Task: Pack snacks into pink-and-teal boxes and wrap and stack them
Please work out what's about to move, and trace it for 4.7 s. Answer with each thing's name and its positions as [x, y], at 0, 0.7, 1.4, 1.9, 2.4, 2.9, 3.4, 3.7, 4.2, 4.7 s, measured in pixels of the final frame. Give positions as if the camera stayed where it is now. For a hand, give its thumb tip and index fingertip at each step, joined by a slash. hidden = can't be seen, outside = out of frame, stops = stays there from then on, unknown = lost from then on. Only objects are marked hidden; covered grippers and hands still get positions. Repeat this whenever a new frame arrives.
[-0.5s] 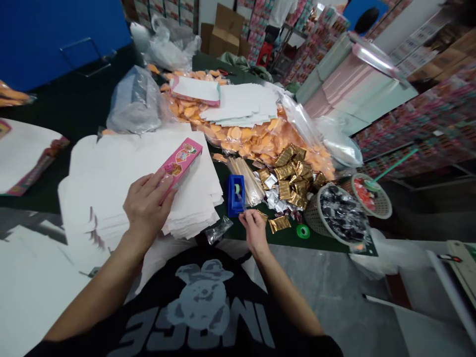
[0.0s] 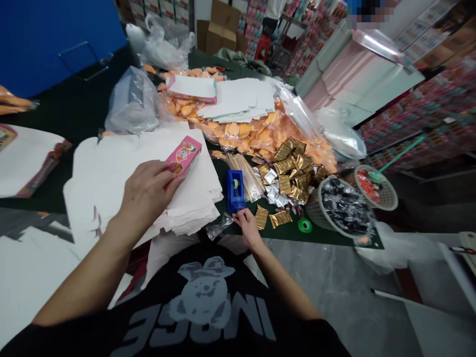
pink-and-teal snack box: [178, 162] [179, 157] [182, 151] [172, 158] [174, 158] [172, 165] [170, 167] [170, 165] [168, 167] [165, 172]
left hand: [183, 179]/[177, 178] [180, 169]/[184, 147] [187, 157]/[185, 153] [186, 159]/[186, 150] [186, 162]/[185, 150] [176, 182]/[170, 158] [166, 189]/[162, 176] [166, 190]/[167, 178] [168, 181]/[165, 177] [162, 194]/[129, 173]
right hand: [238, 211]/[240, 218] [186, 160]/[188, 167] [191, 168]/[185, 167] [243, 202]/[241, 205] [244, 209]/[243, 213] [235, 214]/[235, 220] [165, 183]/[172, 189] [167, 184]/[172, 191] [192, 209]/[188, 202] [206, 252]/[196, 241]

